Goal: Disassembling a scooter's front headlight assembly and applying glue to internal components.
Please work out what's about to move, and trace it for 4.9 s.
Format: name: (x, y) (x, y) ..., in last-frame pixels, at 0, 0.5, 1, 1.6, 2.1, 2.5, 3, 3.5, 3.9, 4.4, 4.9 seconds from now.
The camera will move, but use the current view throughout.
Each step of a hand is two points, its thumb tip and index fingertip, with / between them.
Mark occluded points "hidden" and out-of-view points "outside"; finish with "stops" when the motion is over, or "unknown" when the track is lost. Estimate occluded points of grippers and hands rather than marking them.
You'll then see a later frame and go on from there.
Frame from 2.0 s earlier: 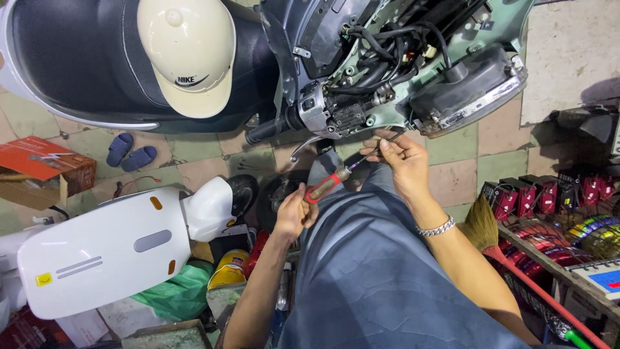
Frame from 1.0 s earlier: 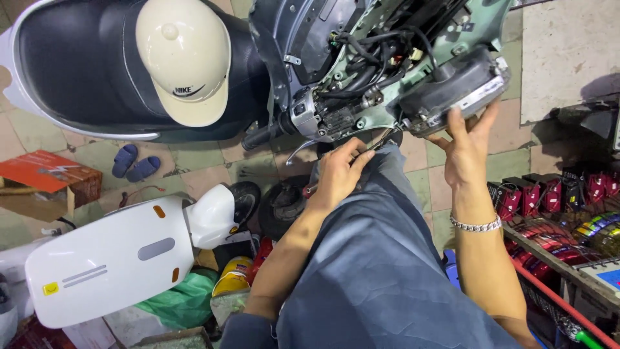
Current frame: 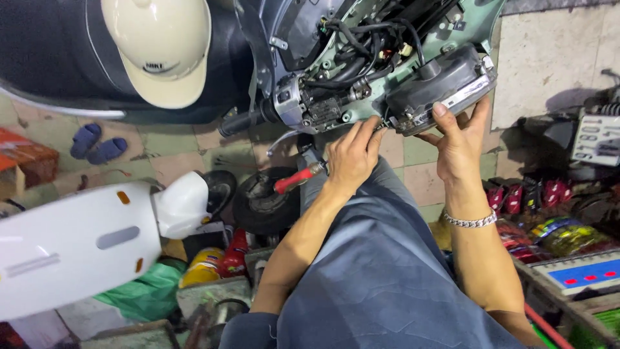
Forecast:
red-handled screwdriver: (308, 174) (318, 162) (312, 142) (319, 146) (317, 153) (319, 146) (305, 155) hidden hidden hidden hidden
scooter headlight unit: (442, 91) (441, 96) (439, 97) (441, 98) (439, 97) (438, 97) (439, 96) (448, 97) (454, 98) (416, 62) (409, 32)
left hand: (384, 130)/(381, 121) (384, 130)/(382, 122) (389, 131)/(384, 124) (386, 130)/(385, 128) (384, 130)/(377, 124) (386, 131)/(384, 128) (357, 146)/(354, 143) (312, 134)/(313, 139) (312, 111)/(309, 112) (336, 152)/(335, 151) (352, 147)/(352, 146)
right hand: (436, 99)/(483, 80) (450, 108)/(472, 85) (449, 111)/(467, 86) (450, 111)/(466, 87) (449, 109)/(470, 84) (446, 111)/(470, 84) (443, 108)/(477, 82) (457, 115)/(475, 85) (465, 117)/(473, 73) (413, 71)/(479, 35) (420, 98)/(444, 42)

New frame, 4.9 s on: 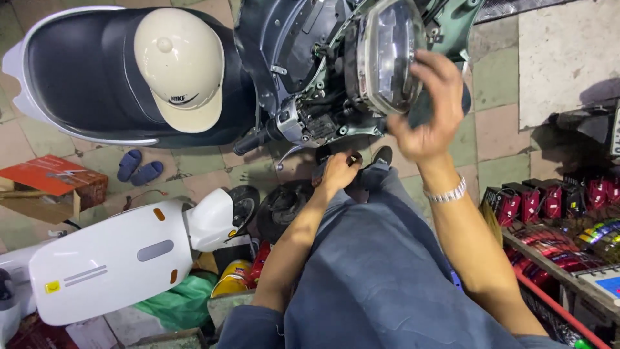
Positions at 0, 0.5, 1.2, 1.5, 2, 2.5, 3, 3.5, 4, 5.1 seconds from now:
small green plastic fragment: hidden hidden hidden hidden (337, 167) (423, 160) (483, 59) (490, 52) (487, 54) (484, 55)
left hand: (360, 160)/(361, 159) (360, 155)/(361, 155) (325, 115)/(318, 116) (326, 111)/(319, 111) (331, 164)/(327, 162) (426, 166)/(417, 155) (483, 64)/(478, 56) (488, 58)/(488, 49) (484, 58)/(484, 52) (483, 59)/(481, 51)
right hand: (392, 117)/(412, 67) (372, 200)/(375, 167) (348, 107)/(351, 101) (345, 83)/(347, 82) (341, 162)/(340, 159) (426, 157)/(423, 157) (494, 82)/(492, 90) (494, 74)/(489, 78) (491, 79)/(485, 82) (492, 83)/(485, 88)

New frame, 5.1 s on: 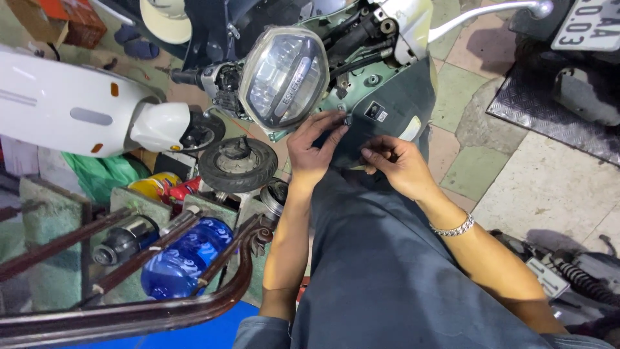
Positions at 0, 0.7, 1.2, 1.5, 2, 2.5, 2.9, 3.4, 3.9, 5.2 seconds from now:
small green plastic fragment: (348, 119) (370, 150) outside outside outside outside hidden hidden hidden hidden
left hand: (348, 123)/(344, 114) (371, 152)/(370, 143) outside outside outside unknown
right hand: (365, 150)/(361, 151) (407, 172)/(400, 169) outside/(617, 138) outside outside outside outside unknown

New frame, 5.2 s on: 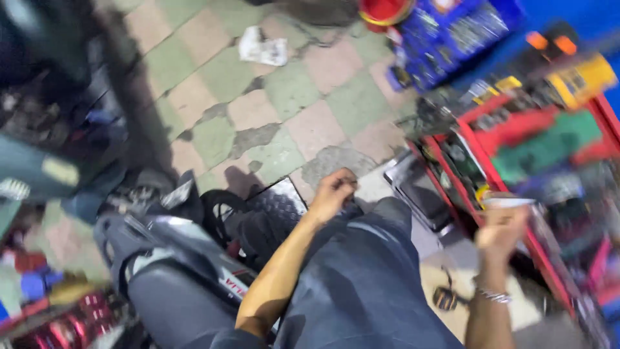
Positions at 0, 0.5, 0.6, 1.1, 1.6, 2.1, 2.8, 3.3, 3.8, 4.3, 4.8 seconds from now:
small white glue bottle: (508, 203) (204, 165) (165, 152) (4, 111) outside outside outside outside outside outside outside
left hand: (357, 187)/(354, 184) (168, 169)/(182, 186) (131, 154)/(146, 176) outside outside outside outside outside outside outside outside
right hand: (521, 206)/(504, 196) (216, 171)/(226, 174) (179, 161)/(193, 162) (27, 118)/(37, 124) outside outside outside outside outside outside outside

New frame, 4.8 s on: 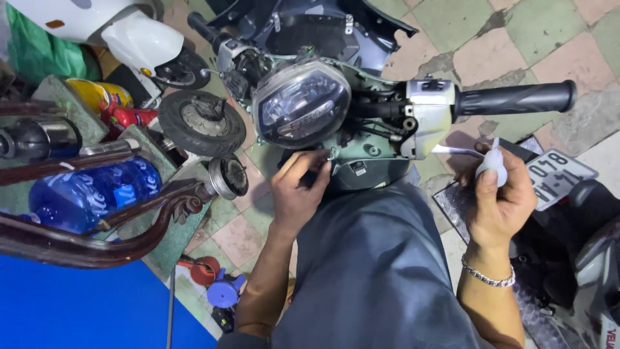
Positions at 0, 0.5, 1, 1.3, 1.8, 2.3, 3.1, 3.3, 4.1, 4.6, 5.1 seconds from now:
small green plastic fragment: (332, 153) (333, 167) stops
small white glue bottle: (491, 166) (429, 176) (418, 181) (412, 180) (383, 182) (365, 179) (356, 183) (364, 184) (384, 177) (383, 176) (387, 172)
left hand: (328, 162)/(328, 153) (327, 174)/(333, 160) (331, 172)/(336, 160) (329, 173)/(334, 164) stops
right hand: (488, 171)/(488, 152) (423, 182)/(439, 169) (412, 184)/(420, 172) (409, 183)/(412, 169) (382, 188)/(389, 179) (368, 183)/(377, 182) (356, 187)/(365, 192) (367, 188)/(376, 188) (391, 180)/(395, 175) (389, 179)/(393, 174) (392, 175)/(395, 171)

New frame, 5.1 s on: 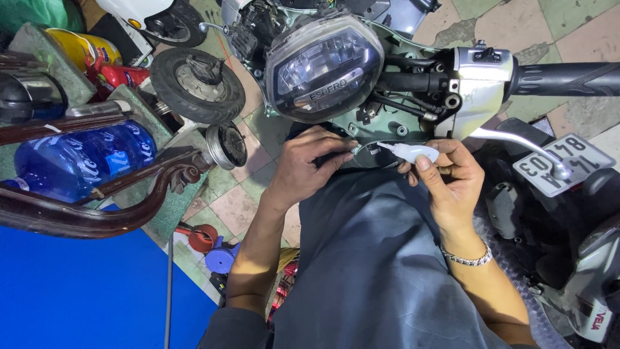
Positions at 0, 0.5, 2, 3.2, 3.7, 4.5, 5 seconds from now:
small white glue bottle: (415, 153) (425, 145) stops
right hand: (420, 157)/(423, 152) (431, 153)/(436, 144) stops

